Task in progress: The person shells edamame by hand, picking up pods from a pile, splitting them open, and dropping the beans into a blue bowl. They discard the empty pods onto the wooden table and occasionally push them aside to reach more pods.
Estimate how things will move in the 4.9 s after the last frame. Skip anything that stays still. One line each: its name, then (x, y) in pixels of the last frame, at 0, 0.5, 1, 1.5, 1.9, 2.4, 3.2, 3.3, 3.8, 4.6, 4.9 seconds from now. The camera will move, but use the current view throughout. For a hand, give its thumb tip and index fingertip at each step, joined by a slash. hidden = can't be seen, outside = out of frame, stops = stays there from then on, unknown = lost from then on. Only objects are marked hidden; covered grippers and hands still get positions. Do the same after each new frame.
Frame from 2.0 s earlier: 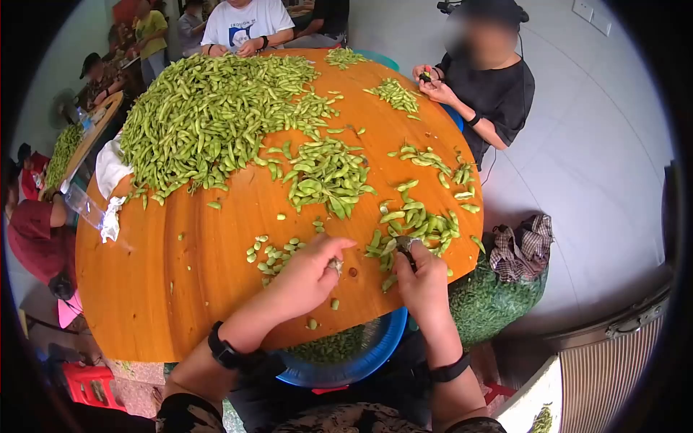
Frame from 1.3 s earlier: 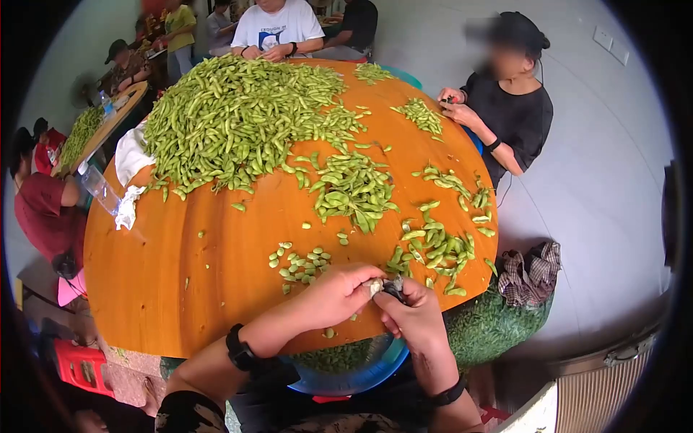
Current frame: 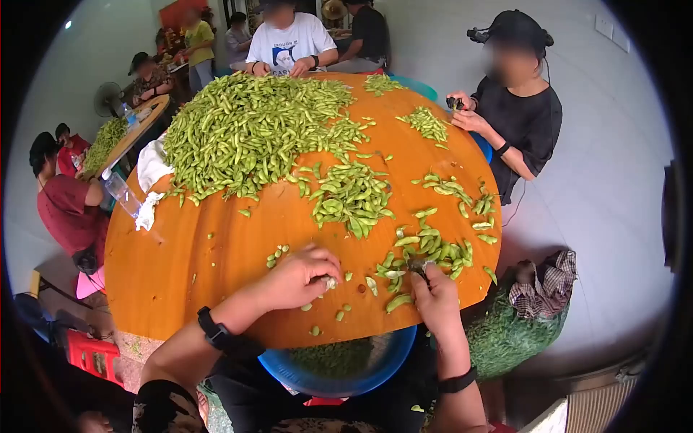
teal-handled shelling tool: (418, 270) (406, 264) (405, 264) (405, 265) (406, 263) (416, 241) (400, 256) (399, 252) (372, 261) (363, 269) (367, 270)
blue bowl: (336, 350) (336, 350) (336, 350) (336, 350) (335, 357) (327, 365) stops
bunch of shelled beans: (323, 286) (313, 286) (342, 339) hidden hidden hidden hidden hidden hidden hidden hidden
green edamame pod: hidden hidden hidden hidden hidden hidden hidden (364, 208) (360, 255) (354, 263) (355, 263)
left hand: (326, 285)/(336, 281) (293, 274)/(289, 243) (346, 338)/(366, 326) (345, 375)/(361, 367) (318, 407)/(326, 401) (347, 272)/(357, 263) (365, 229)/(363, 225) (364, 230)/(360, 225) (347, 266)/(363, 244) (344, 275)/(360, 249) (341, 268)/(363, 254)
right hand: (411, 281)/(414, 274) (409, 269)/(410, 261) (406, 272)/(412, 266) (407, 273)/(412, 263) (411, 272)/(414, 260) (419, 258)/(425, 242) (401, 268)/(394, 263) (397, 264)/(391, 262) (369, 269)/(366, 282) (360, 278)/(357, 284) (367, 275)/(359, 277)

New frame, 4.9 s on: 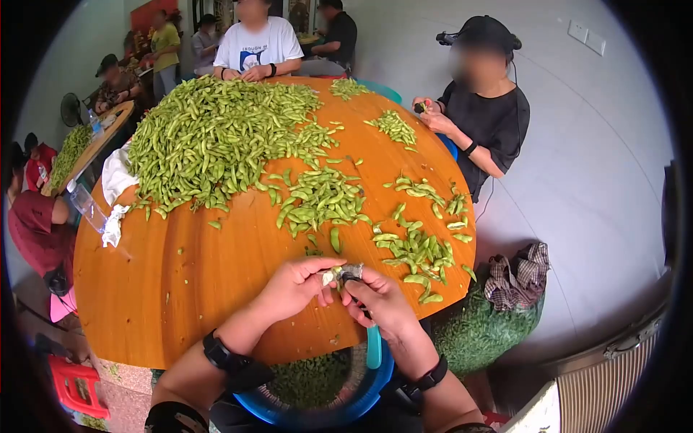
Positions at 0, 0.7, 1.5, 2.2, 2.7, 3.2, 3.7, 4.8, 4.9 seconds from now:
teal-handled shelling tool: (350, 278) (348, 276) (351, 282) (397, 284) (378, 302) (367, 299) (366, 296) stops
green edamame pod: (337, 272) (331, 267) (337, 275) (387, 287) hidden hidden hidden hidden hidden
green edamame pod: hidden hidden hidden hidden (366, 291) (356, 287) stops
left hand: (322, 277)/(344, 262) (327, 276)/(337, 266) (326, 281)/(341, 271) (353, 308)/(352, 294) (352, 308)/(367, 286) (343, 301)/(359, 282) (337, 290)/(353, 279) (342, 294)/(356, 279) (345, 295)/(359, 280)
right hand: (350, 283)/(343, 286) (343, 286)/(340, 281) (348, 292)/(340, 283) (396, 290)/(394, 293) (375, 311)/(372, 324) (365, 304)/(362, 313) (364, 300)/(356, 299) stops

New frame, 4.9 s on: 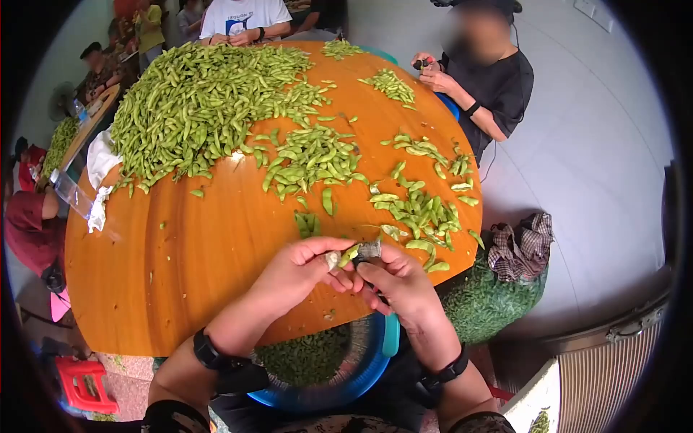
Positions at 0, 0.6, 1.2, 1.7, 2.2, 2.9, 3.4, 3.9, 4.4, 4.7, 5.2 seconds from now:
teal-handled shelling tool: (365, 262) (358, 259) (359, 267) (383, 265) (373, 277) (358, 271) (370, 265) (345, 265) (408, 224) (414, 219) (409, 235)
green edamame pod: (348, 257) (338, 252) (341, 254) (335, 257) (343, 270) (334, 254) (335, 257) (333, 256) hidden hidden hidden
small bunch of green pods: (306, 223) (306, 223) (306, 223) (306, 223) (306, 223) (306, 223) (306, 223) (306, 223) (306, 223) (306, 223) (326, 251)
left hand: (340, 264)/(355, 247) (323, 243)/(336, 239) (339, 257)/(341, 252) (341, 261)/(343, 262) (346, 276)/(351, 272) (333, 260)/(346, 248) (335, 263)/(349, 254) (315, 235)/(354, 244) (317, 293)/(332, 284) (286, 255)/(301, 244) (308, 253)/(315, 241)
right hand: (362, 269)/(352, 266) (355, 264)/(348, 260) (360, 267)/(351, 259) (364, 269)/(367, 257) (360, 280)/(369, 284) (350, 275)/(360, 272) (358, 265)/(366, 263) (333, 270)/(347, 259) (400, 226)/(410, 231) (412, 236)/(416, 231) (408, 245)/(411, 243)

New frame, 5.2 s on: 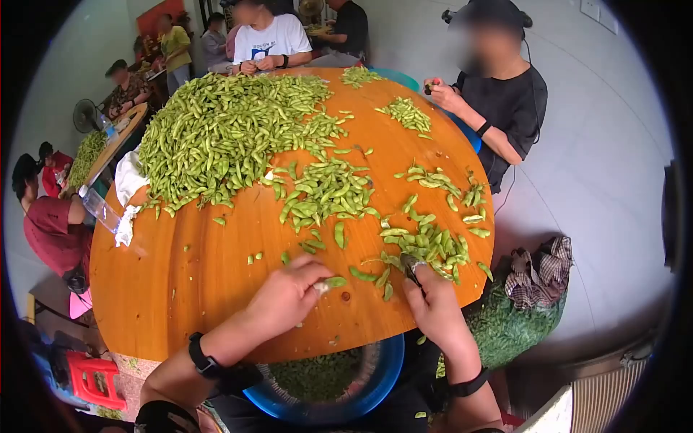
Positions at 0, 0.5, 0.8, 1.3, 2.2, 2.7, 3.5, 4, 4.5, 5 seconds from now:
teal-handled shelling tool: (412, 271) (419, 273) (422, 274) (370, 287) (357, 285) (352, 283) (361, 284) (418, 247) stops
pile of empty pods: (434, 245) (434, 245) (434, 245) (434, 245) (434, 245) (434, 245) (434, 245) (448, 236) (444, 242) (444, 242)
green edamame pod: (339, 235) (339, 235) (337, 236) (354, 270) (346, 276) (342, 267) (389, 273) hidden hidden hidden
small bunch of green pods: (334, 283) (349, 283) (367, 288) hidden hidden hidden hidden hidden hidden hidden
left hand: (316, 284)/(322, 274) (338, 278)/(348, 270) (325, 240)/(338, 231) (343, 291)/(354, 268) (331, 281)/(344, 270) (334, 279)/(342, 265) (278, 303)/(288, 290) (292, 300)/(296, 287) (295, 237)/(302, 223) (284, 212)/(281, 205)
right hand: (409, 280)/(413, 278) (418, 282)/(419, 296) (418, 284)/(416, 285) (366, 302)/(362, 304) (358, 291)/(347, 289) (346, 291)/(342, 292) (376, 303)/(366, 292) (422, 266)/(421, 251) stops

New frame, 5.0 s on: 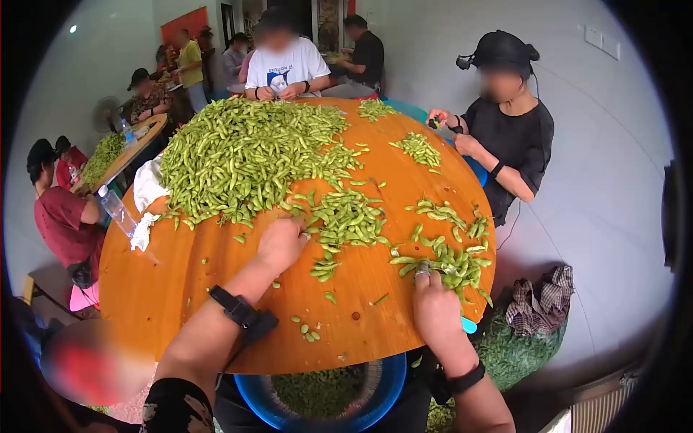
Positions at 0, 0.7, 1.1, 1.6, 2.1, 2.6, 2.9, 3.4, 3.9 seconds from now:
teal-handled shelling tool: (423, 272) (363, 293) (363, 292) (360, 293) (368, 294) (353, 289) (353, 285) (414, 271) (419, 287)
green edamame pod: hidden (350, 284) (350, 288) (347, 287) (347, 291) (337, 285) (335, 278) (399, 266) hidden
left hand: (302, 235)/(300, 229) (341, 295)/(354, 274) (342, 307)/(353, 275) (341, 301)/(354, 277) (341, 289)/(358, 279) (331, 289)/(349, 276) (330, 278)/(344, 282) (297, 270)/(309, 270) (309, 279)/(310, 268)
right hand: (426, 293)/(427, 281) (363, 300)/(359, 309) (361, 299)/(359, 306) (358, 299)/(353, 299) (366, 298)/(358, 300) (349, 294)/(343, 297) (349, 290)/(342, 289) (408, 281)/(406, 273) (418, 303)/(417, 293)

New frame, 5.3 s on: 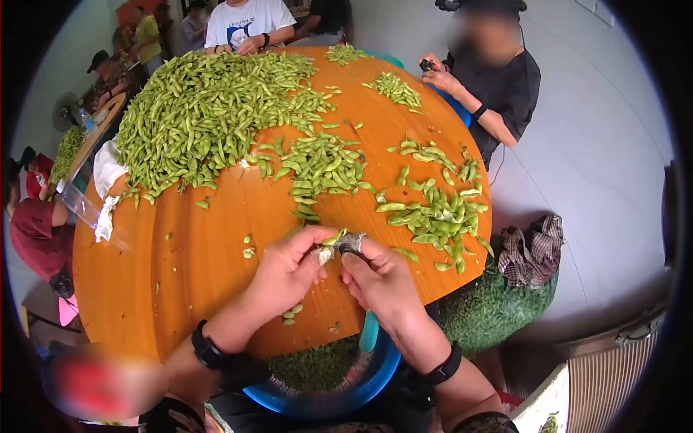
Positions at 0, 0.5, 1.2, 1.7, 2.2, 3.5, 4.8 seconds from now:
teal-handled shelling tool: (350, 248) (352, 246) (351, 259) (411, 241) (345, 254) (340, 256) (418, 253)
green edamame pod: (332, 239) (331, 240) (328, 250) (390, 242) (390, 242) (390, 242) hidden
green edamame pod: hidden hidden hidden hidden (325, 248) (320, 250) (387, 251)
left hand: (322, 255)/(333, 236) (316, 241)/(331, 232) (326, 262)/(341, 255) (281, 248)/(286, 237) (316, 266)/(326, 245) (315, 257)/(327, 244) (280, 244)/(281, 237)
right hand: (347, 256)/(336, 255) (353, 254)/(344, 255) (345, 269)/(337, 270) (413, 254)/(414, 250) (345, 262)/(338, 273) (337, 261)/(327, 260) (415, 256)/(421, 254)

